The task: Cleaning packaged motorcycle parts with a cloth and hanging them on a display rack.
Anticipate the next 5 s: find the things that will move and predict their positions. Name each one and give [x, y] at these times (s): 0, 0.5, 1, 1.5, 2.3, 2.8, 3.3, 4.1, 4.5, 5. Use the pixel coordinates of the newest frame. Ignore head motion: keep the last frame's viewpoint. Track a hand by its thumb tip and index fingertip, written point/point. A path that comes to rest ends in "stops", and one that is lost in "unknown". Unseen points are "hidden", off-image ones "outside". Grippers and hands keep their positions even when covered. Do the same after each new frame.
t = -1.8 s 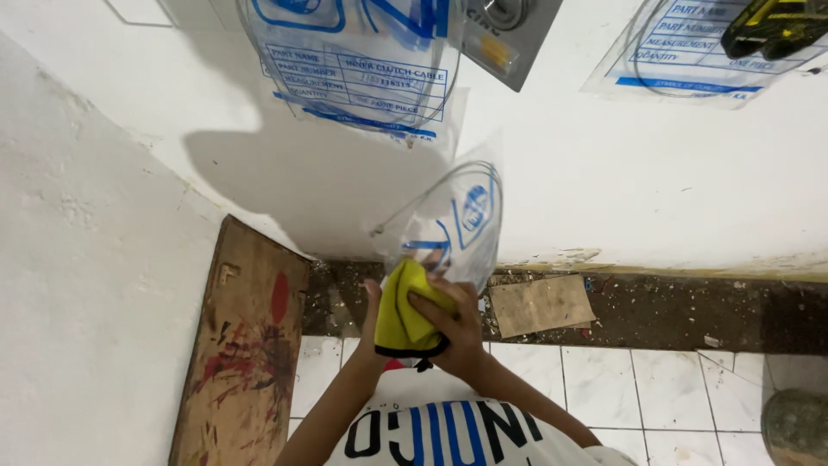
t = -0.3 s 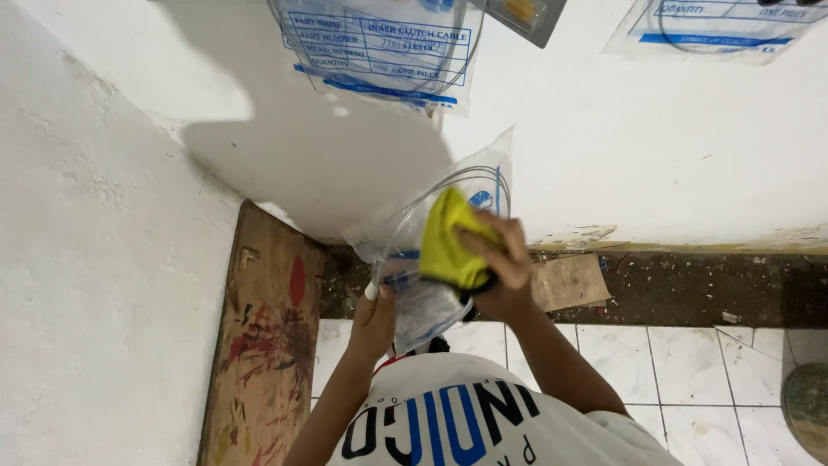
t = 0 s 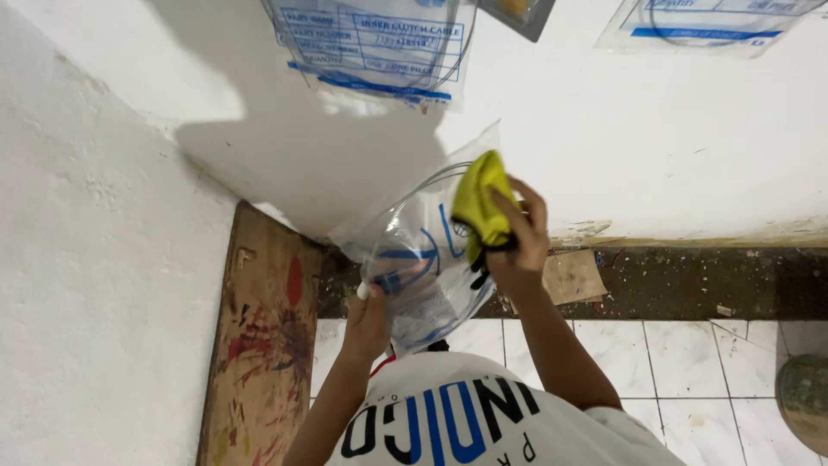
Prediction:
yellow cloth with black trim: [483, 205] [460, 245] [425, 297] [423, 295] [467, 239] [435, 274] [408, 313] [454, 267] stops
clutch cable in clear bag: [422, 246] [418, 244] [428, 224] [413, 214] [390, 222] [392, 207] [382, 197] stops
left hand: [379, 290]/[397, 282] [349, 278]/[384, 267] [345, 270]/[386, 258] [338, 266]/[375, 243] [317, 263]/[362, 235] [308, 258]/[361, 227] [300, 260]/[355, 224] [298, 252]/[345, 218] stops
right hand: [474, 222]/[485, 194] [451, 269]/[459, 236] [421, 306]/[424, 281] [421, 302]/[423, 275] [458, 250]/[469, 217] [427, 290]/[434, 261] [412, 324]/[408, 297] [446, 273]/[453, 249] stops

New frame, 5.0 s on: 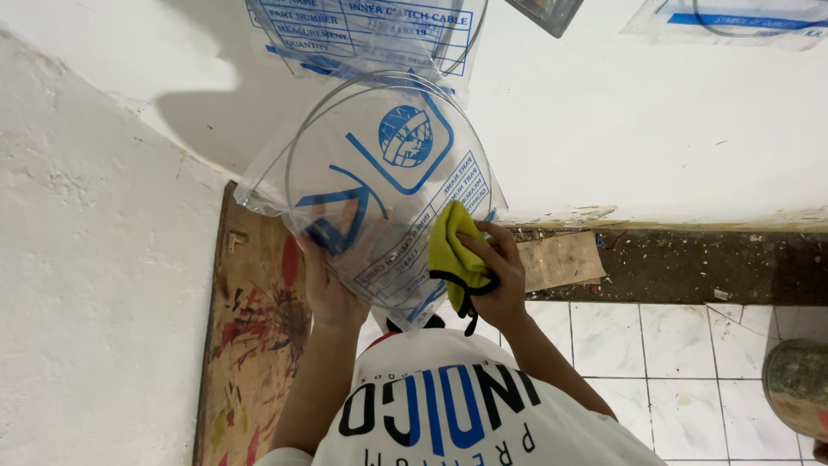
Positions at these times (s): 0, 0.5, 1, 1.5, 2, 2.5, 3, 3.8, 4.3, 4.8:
yellow cloth with black trim: [458, 254] [457, 256] [458, 256] [458, 255] [457, 255] [417, 286] [418, 258] [413, 291] [384, 304] [454, 248]
clutch cable in clear bag: [383, 185] [383, 186] [385, 186] [383, 187] [380, 187] [388, 184] [395, 189] [391, 196] [363, 164] [357, 182]
left hand: [292, 242]/[337, 206] [297, 243]/[323, 206] [305, 237]/[329, 213] [302, 237]/[327, 210] [296, 238]/[328, 208] [302, 238]/[344, 199] [307, 238]/[360, 203] [302, 248]/[346, 211] [297, 236]/[309, 190] [270, 244]/[291, 215]
right hand: [451, 261]/[458, 237] [450, 262]/[457, 239] [449, 260]/[455, 239] [448, 264]/[456, 238] [447, 262]/[454, 238] [418, 301]/[418, 268] [414, 278]/[419, 244] [415, 305]/[414, 273] [390, 314]/[385, 287] [449, 259]/[454, 232]

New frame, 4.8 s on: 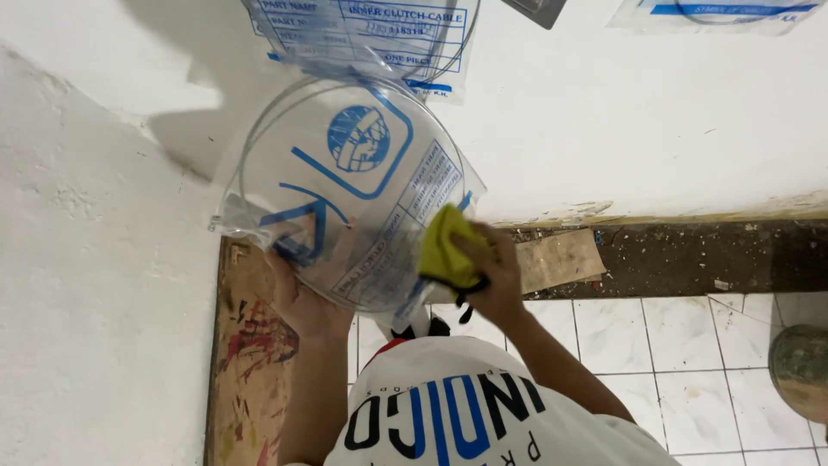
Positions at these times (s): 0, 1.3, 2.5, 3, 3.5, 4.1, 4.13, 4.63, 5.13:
yellow cloth with black trim: [450, 251] [450, 231] [439, 239] [474, 243] [508, 237] [506, 213] [484, 219] [442, 241] [410, 265]
clutch cable in clear bag: [349, 192] [419, 236] [411, 224] [436, 239] [457, 234] [426, 213] [427, 212] [363, 175] [408, 157]
left hand: [267, 257]/[285, 227] [384, 272]/[406, 274] [388, 285]/[404, 249] [399, 275]/[420, 241] [358, 267]/[370, 247] [361, 274]/[377, 252] [366, 274]/[384, 255] [327, 270]/[342, 229] [351, 273]/[392, 254]
right hand: [446, 262]/[450, 235] [435, 255]/[447, 210] [421, 290]/[443, 222] [489, 265]/[492, 240] [553, 247]/[541, 245] [490, 229]/[513, 210] [468, 235]/[487, 211] [427, 261]/[440, 222] [404, 276]/[407, 251]

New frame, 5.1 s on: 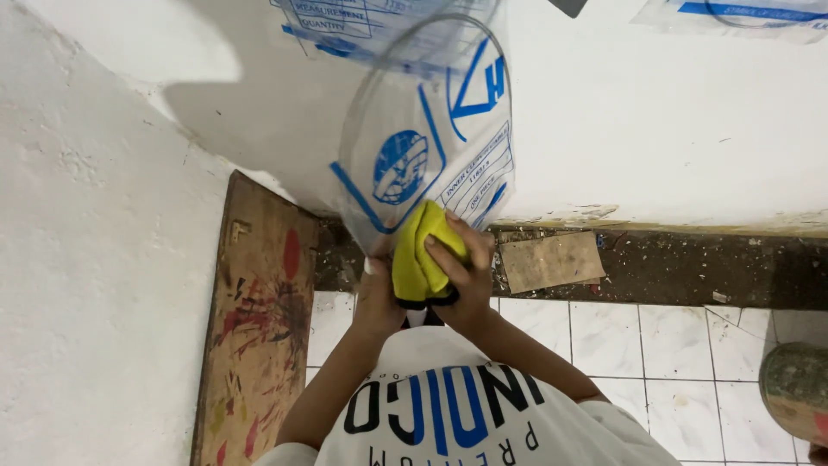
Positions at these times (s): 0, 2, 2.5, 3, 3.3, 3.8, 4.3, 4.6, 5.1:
yellow cloth with black trim: [424, 255] [380, 307] [506, 191] [556, 252] [519, 278] [519, 288] [500, 251] [456, 258] [449, 243]
clutch cable in clear bag: [430, 145] [414, 167] [405, 209] [423, 210] [459, 240] [437, 232] [393, 180] [274, 165] outside
left hand: [363, 258]/[405, 242] [362, 231]/[390, 216] [342, 274]/[377, 253] [318, 242]/[356, 223] [345, 244]/[375, 226] [320, 248]/[341, 227] [248, 212]/[277, 179] [113, 200]/[149, 156] unknown
right hand: [417, 265]/[423, 241] [391, 313]/[382, 293] [507, 211]/[520, 168] [557, 251]/[542, 242] [550, 277]/[535, 262] [515, 296]/[519, 261] [495, 251]/[491, 239] [446, 262]/[438, 246] [452, 245]/[456, 242]

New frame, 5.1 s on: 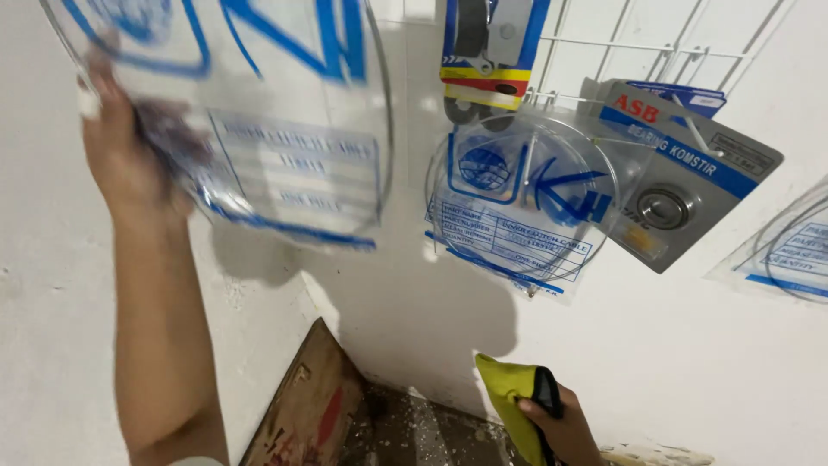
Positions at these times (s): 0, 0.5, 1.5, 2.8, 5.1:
yellow cloth with black trim: [520, 401] [532, 412] [547, 438] [555, 454] [569, 465]
clutch cable in clear bag: [239, 84] [244, 53] hidden [358, 105] hidden
clutch cable in clear bag: [520, 194] [520, 194] [520, 194] [484, 229] hidden
left hand: [104, 89]/[120, 46] [91, 19]/[135, 18] unknown
right hand: [523, 404]/[526, 403] [540, 415]/[539, 410] [552, 429]/[550, 432] [560, 440]/[557, 443] [574, 453]/[570, 457]

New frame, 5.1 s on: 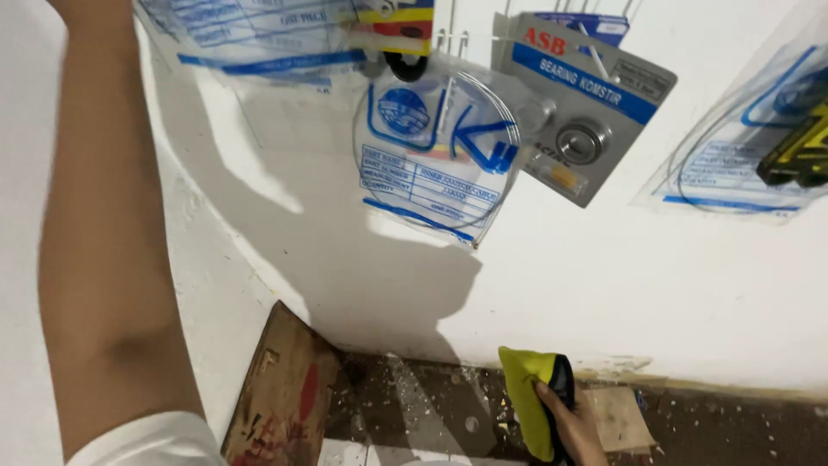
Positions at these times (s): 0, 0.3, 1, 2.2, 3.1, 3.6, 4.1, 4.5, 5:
yellow cloth with black trim: [536, 399] [533, 404] [560, 401] [536, 379] [509, 366] [507, 371] [522, 386] [532, 393] [541, 397]
clutch cable in clear bag: [437, 149] [437, 149] [471, 169] [375, 235] outside outside [257, 10] stops
right hand: [540, 388]/[537, 392] [539, 392]/[537, 392] [567, 390]/[563, 391] [542, 373]/[539, 374] [516, 369]/[512, 366] [514, 371]/[509, 369] [530, 382]/[526, 379] [539, 383]/[539, 382] [548, 396]/[545, 395]

